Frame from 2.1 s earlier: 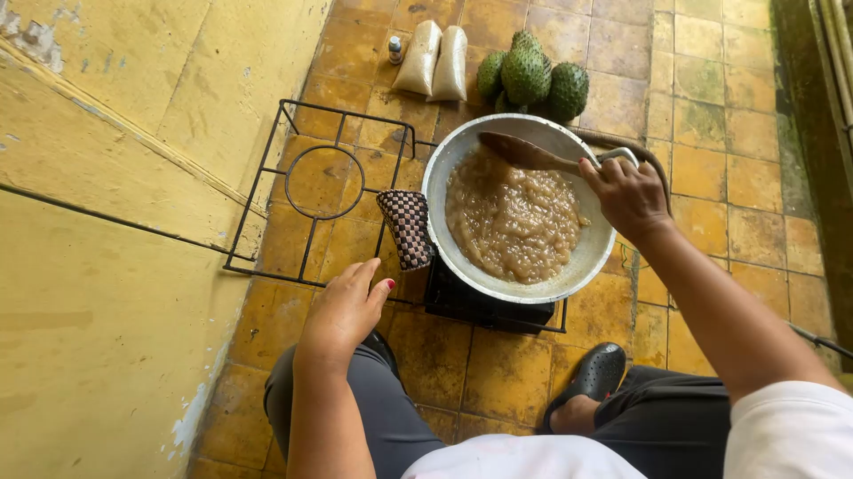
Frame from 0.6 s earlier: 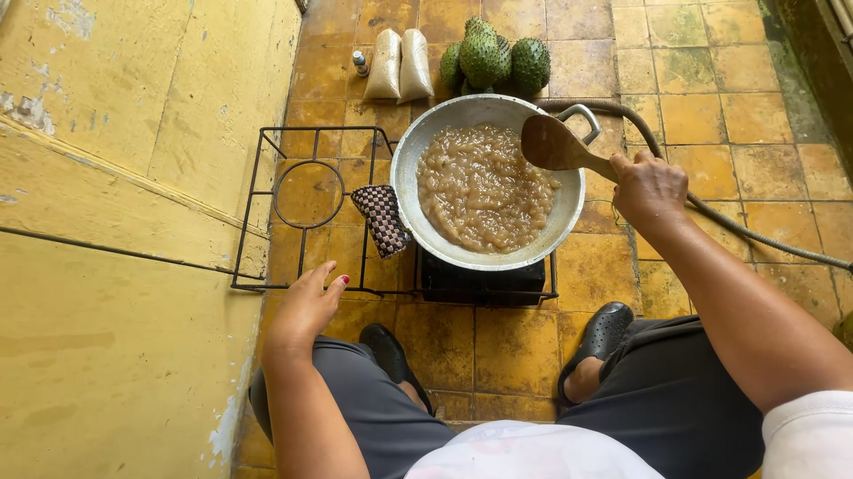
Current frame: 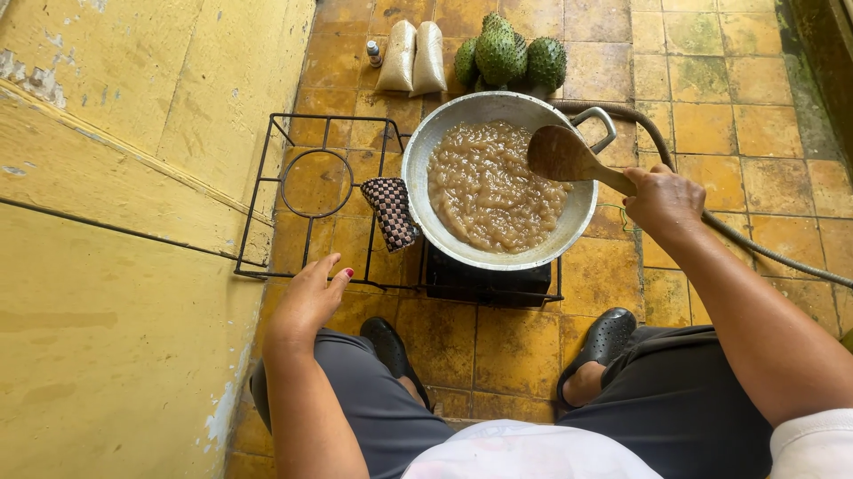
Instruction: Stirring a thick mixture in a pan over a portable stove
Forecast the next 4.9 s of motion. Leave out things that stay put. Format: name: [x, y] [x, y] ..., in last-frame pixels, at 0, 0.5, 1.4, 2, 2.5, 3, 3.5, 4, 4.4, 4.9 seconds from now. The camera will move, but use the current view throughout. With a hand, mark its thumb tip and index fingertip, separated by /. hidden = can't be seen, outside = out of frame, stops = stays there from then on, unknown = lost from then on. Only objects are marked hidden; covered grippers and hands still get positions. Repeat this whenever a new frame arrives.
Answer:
wooden spatula: [589, 165] [598, 160] [590, 112] [591, 111] [584, 110] [593, 195] [515, 180] [606, 166] [560, 206] [495, 184]
right hand: [630, 199]/[622, 170] [629, 197]/[639, 174] [637, 152]/[622, 121] [636, 150]/[624, 121] [629, 151]/[620, 118] [631, 215]/[630, 205] [550, 200]/[544, 188] [656, 194]/[647, 181] [584, 230]/[590, 219] [544, 197]/[531, 187]

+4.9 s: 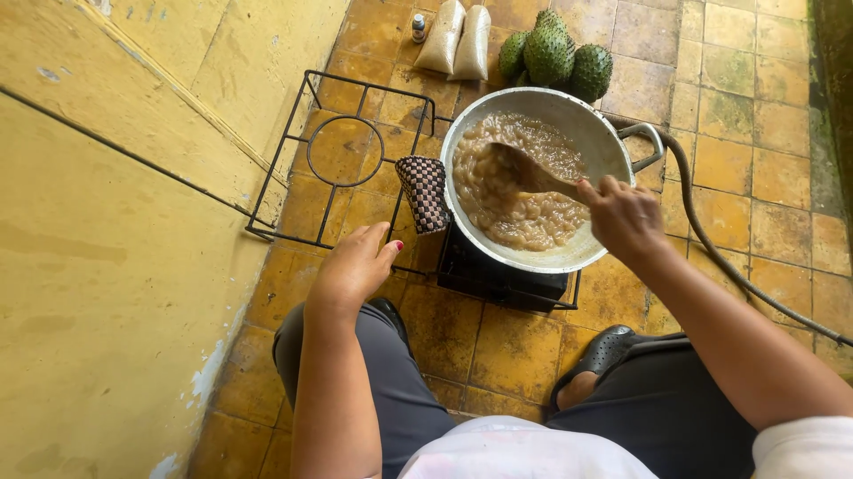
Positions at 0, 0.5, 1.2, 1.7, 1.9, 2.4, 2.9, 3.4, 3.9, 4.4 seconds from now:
wooden spatula: [546, 181] [641, 222] [547, 178] [649, 221] [599, 250] [533, 179] [561, 204] [639, 203] [553, 180] [637, 206]
right hand: [596, 203]/[584, 190] [683, 251]/[684, 240] [596, 211]/[581, 187] [701, 246]/[700, 252] [634, 284]/[631, 270] [553, 212]/[553, 211] [581, 244]/[586, 233] [675, 222]/[699, 241] [599, 192]/[594, 183] [667, 230]/[686, 236]

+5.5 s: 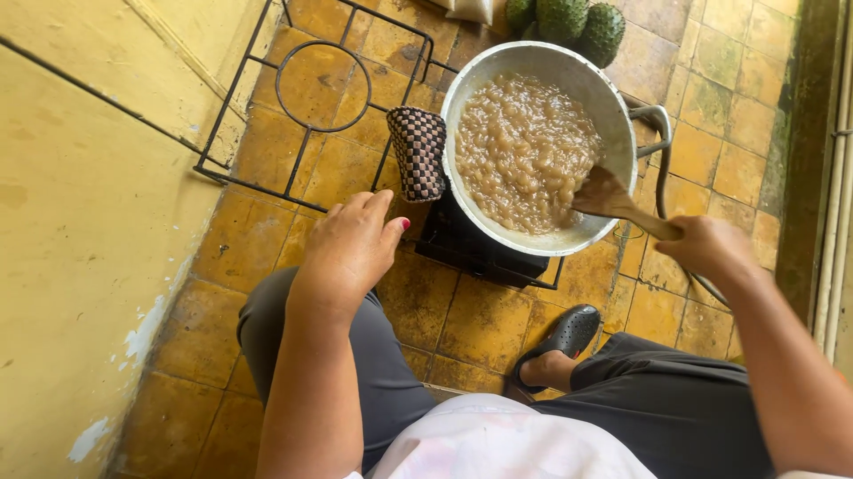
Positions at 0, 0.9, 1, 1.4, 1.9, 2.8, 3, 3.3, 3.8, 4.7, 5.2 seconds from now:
wooden spatula: [628, 209] [658, 203] [633, 227] [538, 195] [596, 164] [650, 251] [588, 260] [530, 230] [495, 135] [593, 198] [656, 233]
left hand: [399, 219]/[389, 194] [395, 223]/[381, 195] [396, 225]/[381, 209] [411, 219]/[399, 197] [420, 214]/[408, 191] [338, 291]/[319, 277] [331, 310]/[317, 303] [397, 254]/[368, 220] [403, 226]/[378, 202] [432, 239]/[414, 220] [425, 248]/[407, 226]
right hand: [654, 247]/[667, 236] [697, 234]/[712, 243] [666, 265]/[673, 258] [548, 230]/[559, 227] [613, 193]/[602, 206] [730, 261]/[717, 262] [658, 294]/[642, 274] [566, 274]/[563, 261] [472, 172]/[472, 189] [638, 233]/[647, 261] [690, 264]/[698, 283]

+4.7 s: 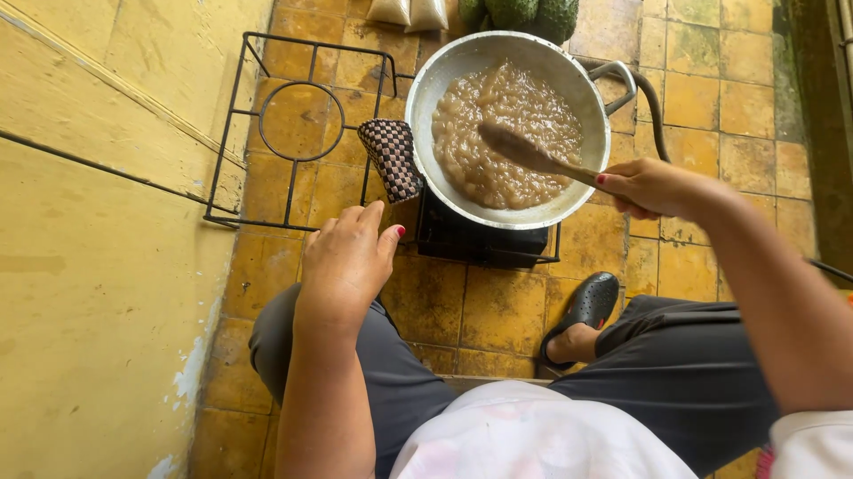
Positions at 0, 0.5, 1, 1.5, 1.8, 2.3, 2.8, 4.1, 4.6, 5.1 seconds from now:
wooden spatula: [550, 164] [619, 183] [613, 122] [543, 78] [524, 117] [571, 145] [634, 155] [509, 107] [603, 105] [556, 72]
left hand: [396, 231]/[378, 218] [392, 241]/[374, 225] [394, 244]/[374, 234] [386, 236]/[367, 221] [382, 231]/[363, 217] [403, 236]/[384, 229] [405, 242]/[387, 229] [382, 233]/[364, 234] [391, 238]/[374, 237] [393, 242]/[377, 235]
right hand: [601, 186]/[616, 211] [659, 205]/[669, 220] [648, 159]/[649, 125] [598, 84]/[584, 67] [607, 133]/[589, 116] [616, 181]/[614, 157] [662, 189]/[665, 166] [590, 117]/[564, 105] [637, 141]/[636, 119] [599, 100]/[595, 70]

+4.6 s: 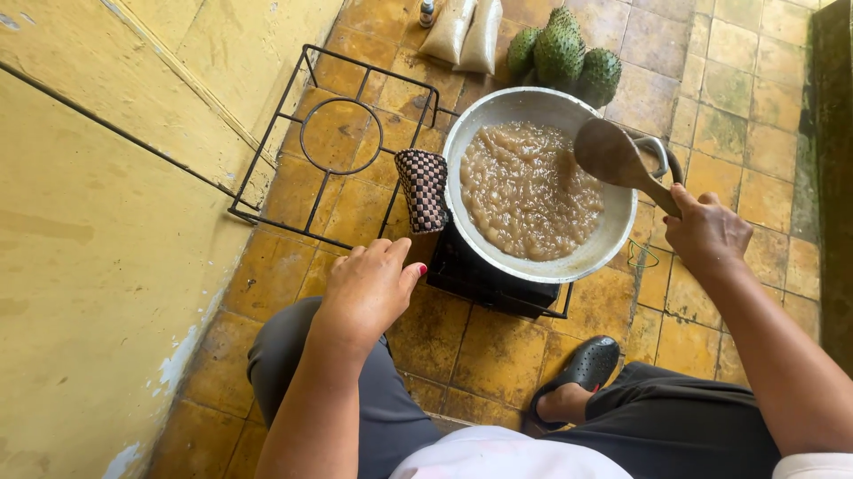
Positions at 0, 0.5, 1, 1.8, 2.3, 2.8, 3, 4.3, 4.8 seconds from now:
wooden spatula: [640, 176] [598, 135] [560, 130] [608, 166] [606, 135] [535, 168] [587, 200] [569, 275] [588, 278]
left hand: [417, 267]/[400, 263] [420, 272]/[405, 262] [419, 272]/[405, 250] [417, 263]/[399, 260] [415, 264]/[397, 258] [411, 255]/[393, 253] [412, 258]/[392, 254] [525, 328]/[518, 292] [657, 473]/[686, 418]
right hand: [669, 216]/[670, 195] [636, 170]/[637, 141] [608, 159]/[601, 130] [648, 206]/[650, 173] [643, 167]/[640, 152] [615, 183]/[591, 169] [662, 230]/[641, 213] [564, 325]/[579, 298] [615, 298]/[605, 280]

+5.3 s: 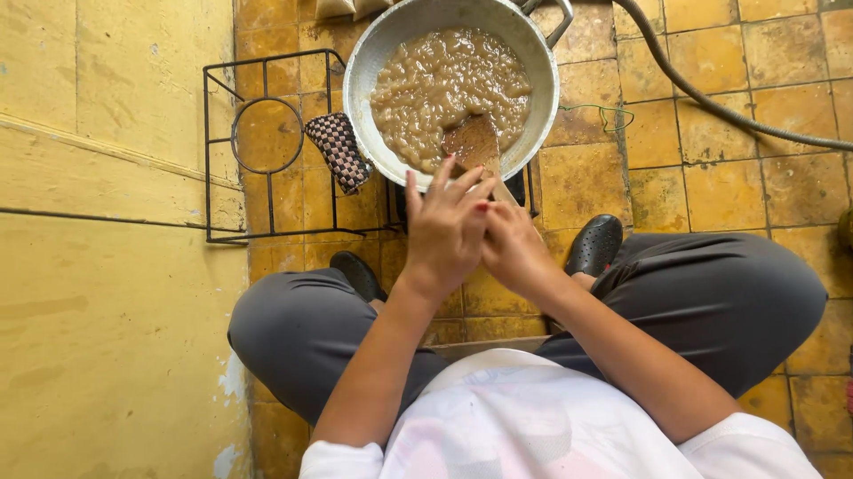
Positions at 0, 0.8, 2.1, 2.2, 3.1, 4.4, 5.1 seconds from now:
wooden spatula: [484, 162] [484, 162] [484, 162] [484, 162] [505, 113] [536, 66] [468, 97]
left hand: [509, 224]/[512, 203] [510, 231]/[502, 217] [432, 205]/[453, 240] [393, 202]/[417, 217] [202, 156]/[155, 134] [298, 207]/[260, 171] [314, 223]/[295, 205]
right hand: [471, 238]/[470, 206] [463, 188]/[473, 144] [445, 252]/[431, 207] [454, 271]/[439, 222] [543, 121]/[578, 122] [578, 87]/[613, 81] [496, 111]/[514, 103]

